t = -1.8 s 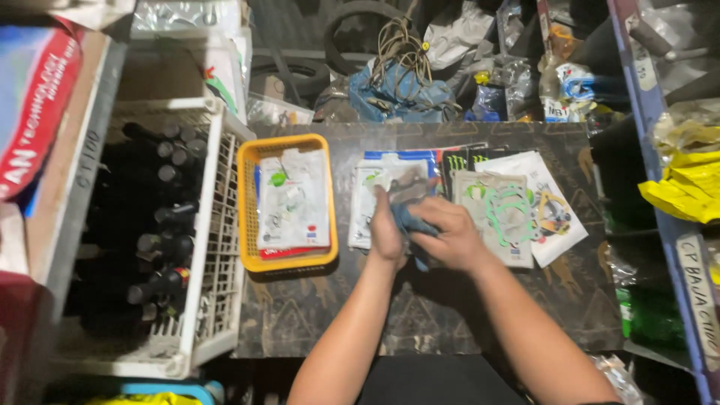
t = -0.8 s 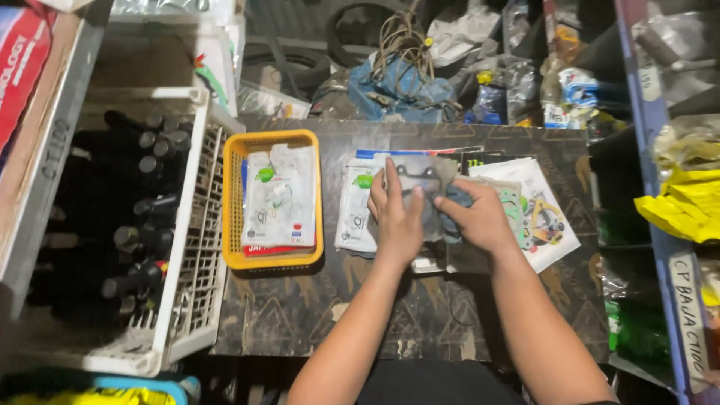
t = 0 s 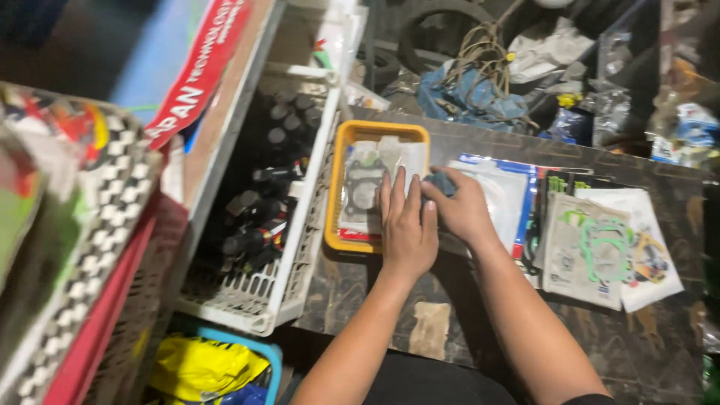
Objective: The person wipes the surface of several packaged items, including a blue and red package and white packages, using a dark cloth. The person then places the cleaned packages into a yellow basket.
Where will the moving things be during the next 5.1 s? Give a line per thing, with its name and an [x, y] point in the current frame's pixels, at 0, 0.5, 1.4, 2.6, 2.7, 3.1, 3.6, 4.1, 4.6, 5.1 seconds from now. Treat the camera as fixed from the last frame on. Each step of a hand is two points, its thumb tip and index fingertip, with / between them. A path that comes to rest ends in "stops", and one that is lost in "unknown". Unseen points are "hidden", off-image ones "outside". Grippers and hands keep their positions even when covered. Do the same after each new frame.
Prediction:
dark blue cloth: [440, 185] [498, 199] [669, 250] [564, 243] [558, 244] [618, 217] [571, 217] [543, 186] [537, 187] [550, 201]
clear packet with dark gasket: [369, 186] [350, 185] stops
green and silver gasket: [606, 251] [606, 251] [641, 239] [552, 220] [546, 222] [546, 236] [528, 232] [496, 222] [499, 224] [522, 231]
left hand: [434, 205]/[419, 177] [502, 213]/[488, 185] [681, 263]/[640, 226] [577, 218]/[563, 194] [562, 195]/[571, 185] [540, 204]/[568, 196] [520, 192]/[552, 181] [478, 186]/[512, 197] [481, 189]/[520, 192] [509, 187]/[546, 180]
right hand: [424, 186]/[431, 169] [481, 202]/[486, 187] [659, 248]/[676, 231] [567, 227]/[574, 214] [560, 226]/[570, 207] [616, 221]/[623, 193] [566, 246]/[556, 233] [544, 197]/[538, 192] [539, 200]/[534, 187] [544, 229]/[539, 217]

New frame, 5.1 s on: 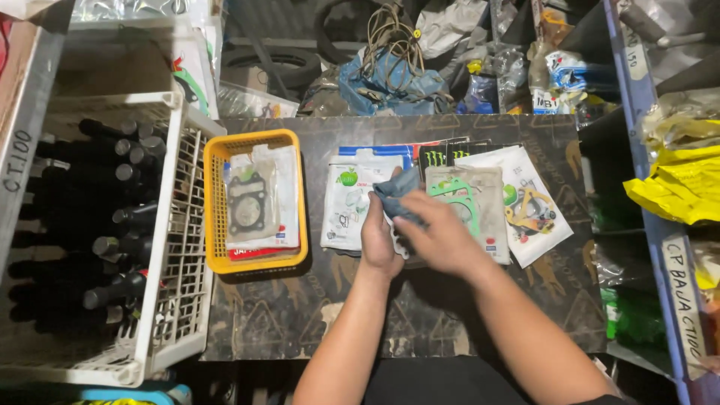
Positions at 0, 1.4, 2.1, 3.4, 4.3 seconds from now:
dark blue cloth: [397, 196] [421, 198] [375, 202] [448, 196] [381, 221]
green and silver gasket: [395, 225] [386, 201] [365, 195] [409, 199] [376, 189]
left hand: [364, 187]/[401, 172] [340, 179]/[381, 150] [327, 189]/[369, 180] [373, 182]/[415, 160] [343, 173]/[384, 168]
right hand: [396, 223]/[391, 212] [424, 208]/[422, 197] [361, 213]/[367, 200] [441, 196]/[440, 178] [369, 229]/[364, 213]

